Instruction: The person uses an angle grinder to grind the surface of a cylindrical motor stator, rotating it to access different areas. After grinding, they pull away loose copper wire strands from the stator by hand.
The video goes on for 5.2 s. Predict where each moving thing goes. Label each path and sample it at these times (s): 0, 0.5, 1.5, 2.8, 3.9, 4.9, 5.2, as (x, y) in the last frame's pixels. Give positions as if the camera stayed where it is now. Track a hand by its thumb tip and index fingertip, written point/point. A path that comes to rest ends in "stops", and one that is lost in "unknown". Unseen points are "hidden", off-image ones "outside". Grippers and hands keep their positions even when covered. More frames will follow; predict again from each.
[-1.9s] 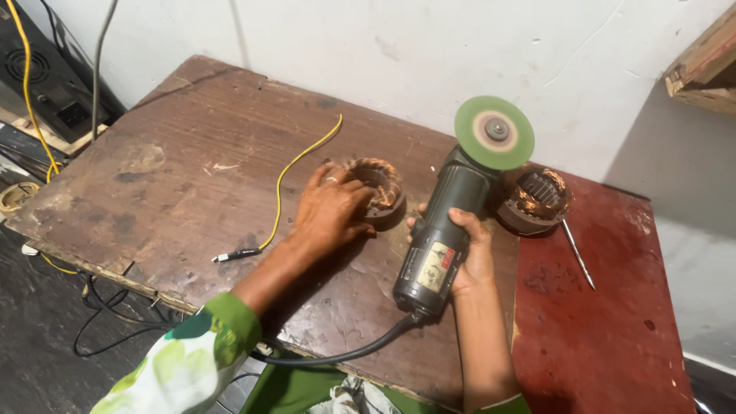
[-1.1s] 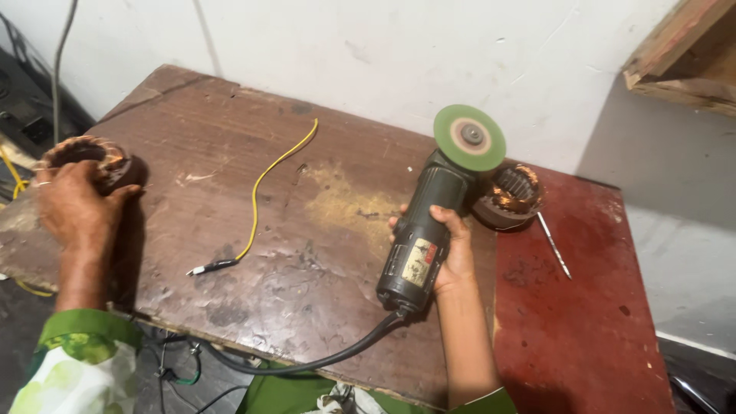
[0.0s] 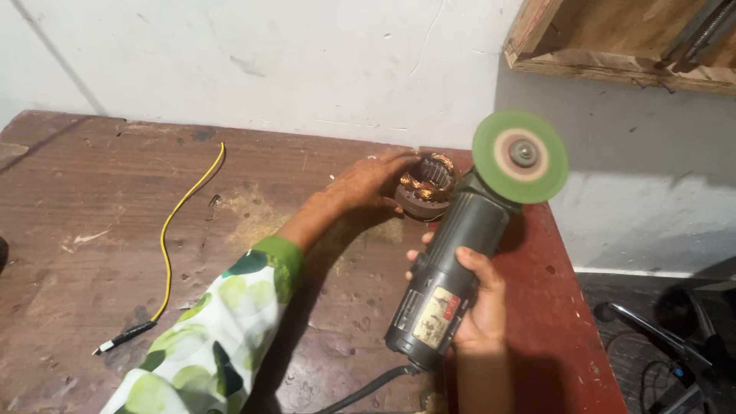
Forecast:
angle grinder with green disc: (470, 232) (519, 256) (560, 272) (531, 267) (489, 206) (492, 202) (497, 202)
smaller copper-wound motor stator: (427, 186) (440, 187) (461, 195) (454, 214) (417, 170) (435, 172) (441, 172)
left hand: (405, 212)/(429, 148) (434, 232)/(429, 198) (483, 209)/(452, 160) (438, 220)/(423, 184) (399, 169)/(394, 167) (421, 176)/(416, 175) (428, 177)/(423, 175)
right hand: (463, 253)/(432, 236) (516, 276)/(478, 261) (540, 302)/(532, 278) (503, 303)/(528, 261) (463, 233)/(493, 191) (468, 229)/(501, 179) (473, 229)/(507, 180)

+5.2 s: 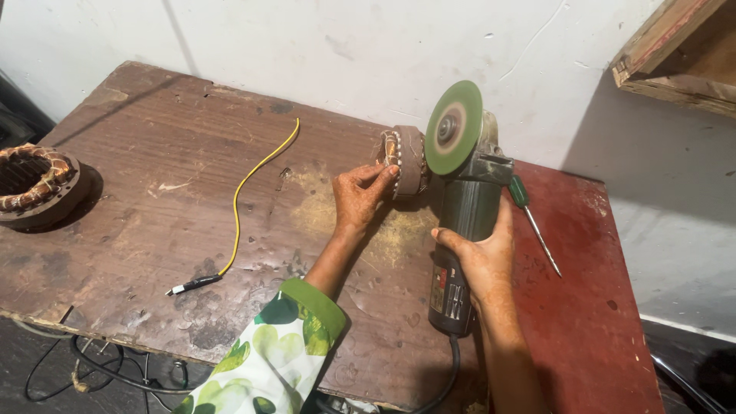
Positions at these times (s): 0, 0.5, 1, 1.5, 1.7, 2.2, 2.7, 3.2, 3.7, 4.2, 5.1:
angle grinder with green disc: (470, 208) (474, 209) (476, 210) (474, 210) (474, 210) (480, 207) (484, 206) (489, 205) (492, 203) stops
smaller copper-wound motor stator: (404, 162) (407, 163) (410, 163) (408, 162) (408, 162) (416, 161) (420, 161) (426, 161) (430, 158) stops
left hand: (399, 166)/(397, 164) (402, 168)/(399, 165) (406, 168)/(404, 166) (404, 169)/(400, 165) (403, 168)/(400, 166) (410, 168)/(408, 165) (415, 167)/(411, 164) (423, 166)/(417, 164) (428, 165)/(423, 162) stops
right hand: (436, 234)/(489, 184) (441, 235)/(494, 188) (445, 234)/(499, 186) (443, 236)/(496, 189) (440, 235)/(493, 187) (449, 235)/(505, 184) (452, 232)/(505, 185) (457, 232)/(510, 187) (461, 229)/(515, 183) stops

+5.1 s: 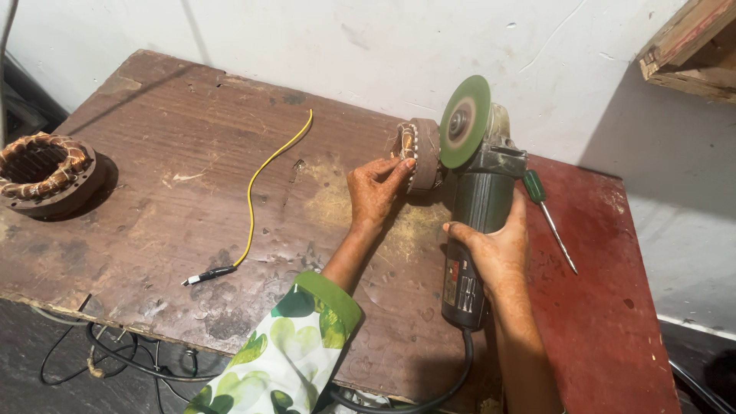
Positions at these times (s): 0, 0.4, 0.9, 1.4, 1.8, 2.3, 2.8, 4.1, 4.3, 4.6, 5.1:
angle grinder with green disc: (483, 201) (486, 201) (491, 200) (492, 200) (493, 200) (497, 198) (498, 198) (502, 196) stops
smaller copper-wound motor stator: (419, 154) (421, 154) (426, 154) (427, 154) (429, 154) (434, 153) (433, 153) (439, 152) stops
left hand: (415, 161)/(411, 158) (418, 161)/(414, 157) (423, 161)/(418, 157) (424, 160)/(419, 157) (427, 161)/(419, 159) (432, 159)/(423, 157) (430, 162)/(422, 158) (435, 159)/(426, 155) (437, 160)/(428, 153) stops
right hand: (448, 229)/(507, 182) (453, 228)/(508, 181) (457, 229)/(516, 181) (458, 228)/(514, 181) (459, 227)/(516, 181) (463, 226)/(521, 180) (464, 226)/(521, 180) (468, 221)/(524, 176) (470, 222)/(525, 178) stops

